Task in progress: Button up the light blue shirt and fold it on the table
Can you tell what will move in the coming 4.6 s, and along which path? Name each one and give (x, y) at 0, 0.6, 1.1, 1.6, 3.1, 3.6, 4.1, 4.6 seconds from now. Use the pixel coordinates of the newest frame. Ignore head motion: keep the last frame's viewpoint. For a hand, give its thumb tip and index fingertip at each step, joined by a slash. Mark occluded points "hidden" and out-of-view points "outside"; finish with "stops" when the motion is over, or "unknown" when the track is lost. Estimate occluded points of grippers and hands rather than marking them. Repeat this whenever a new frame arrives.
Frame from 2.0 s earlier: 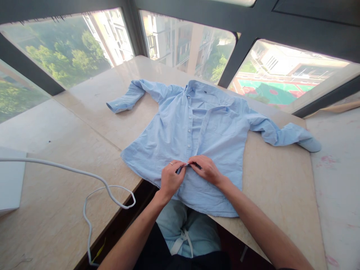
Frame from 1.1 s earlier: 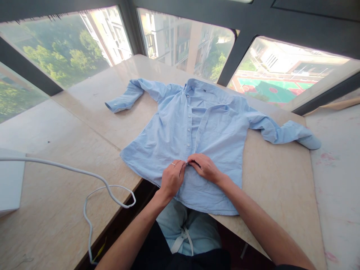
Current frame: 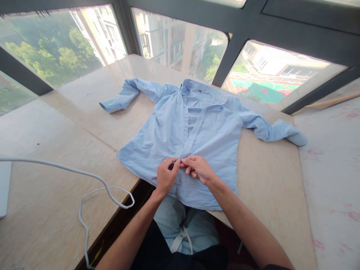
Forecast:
light blue shirt: (186, 140) (186, 139) (186, 139) (185, 138) (184, 140) (184, 140) (193, 146) (194, 147)
left hand: (179, 160)/(181, 162) (180, 159)/(181, 161) (179, 157)/(180, 161) (180, 160)/(182, 163) (173, 160)/(174, 160) (137, 150)/(128, 145) (134, 158)/(129, 165) (128, 162)/(125, 159)
right hand: (181, 160)/(182, 163) (183, 161)/(183, 163) (182, 160)/(182, 163) (182, 160)/(182, 164) (198, 159)/(199, 155) (230, 180)/(232, 182) (248, 183)/(246, 188) (243, 201)/(246, 208)

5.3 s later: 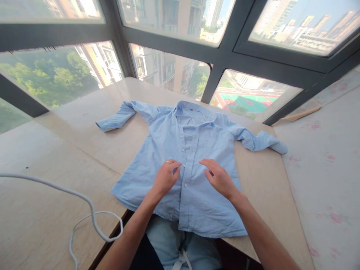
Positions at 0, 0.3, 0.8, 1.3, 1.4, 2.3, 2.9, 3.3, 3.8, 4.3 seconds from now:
left hand: (179, 167)/(183, 165) (182, 166)/(184, 168) (182, 165)/(185, 168) (185, 165)/(187, 168) (184, 164)/(187, 167) (183, 166)/(188, 167) (185, 166)/(186, 164) (187, 173)/(188, 164) (184, 169)/(186, 166) (184, 168)/(186, 167)
right hand: (206, 170)/(197, 163) (192, 165)/(183, 164) (190, 165)/(193, 169) (192, 167)/(188, 168) (190, 167)/(187, 168) (193, 169)/(188, 170) (191, 169)/(188, 171) (190, 169)/(189, 170) (189, 167)/(186, 166) (190, 166)/(185, 164)

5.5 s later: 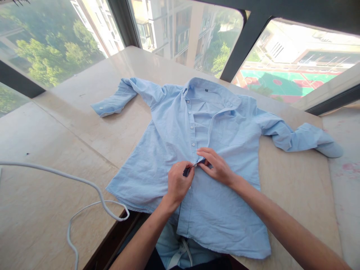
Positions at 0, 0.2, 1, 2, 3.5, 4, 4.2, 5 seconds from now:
light blue shirt: (195, 157) (196, 158) (195, 158) (196, 159) (196, 164) stops
left hand: (192, 167)/(193, 167) (192, 167)/(193, 167) (192, 167)/(192, 167) (191, 166)/(192, 169) (115, 192)/(109, 181) (172, 162)/(173, 154) (190, 153)/(193, 148) (190, 152)/(194, 155)
right hand: (202, 163)/(196, 155) (206, 162)/(206, 162) (193, 166)/(195, 170) (194, 166)/(198, 173) (256, 237)/(259, 234) (231, 184)/(223, 171) (218, 162)/(204, 149) (208, 159)/(199, 157)

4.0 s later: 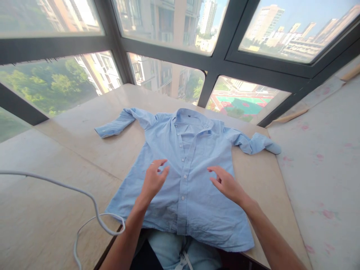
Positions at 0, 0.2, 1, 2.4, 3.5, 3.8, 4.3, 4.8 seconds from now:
left hand: (168, 166)/(168, 160) (181, 160)/(183, 156) (181, 159)/(184, 162) (184, 159)/(186, 162) (187, 158)/(186, 161) (187, 158)/(187, 162) (186, 159)/(189, 161) (185, 163)/(188, 160)
right hand: (213, 178)/(206, 170) (203, 164)/(191, 155) (195, 164)/(188, 163) (189, 160)/(188, 162) (190, 159)/(189, 161) (190, 159)/(190, 162) (191, 159)/(188, 161) (189, 160)/(187, 160)

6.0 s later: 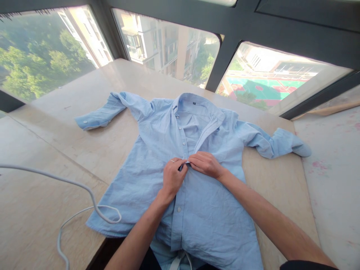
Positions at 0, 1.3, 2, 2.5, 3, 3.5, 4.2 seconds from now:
left hand: (184, 164)/(188, 161) (185, 164)/(188, 161) (184, 162)/(184, 167) (182, 165)/(183, 158) (187, 176)/(187, 162) (186, 183)/(185, 168) (181, 144)/(188, 141)
right hand: (191, 162)/(188, 163) (185, 163)/(188, 167) (187, 162)/(188, 167) (207, 164)/(206, 166) (239, 179)/(245, 172) (241, 183)/(243, 178) (198, 146)/(189, 138)

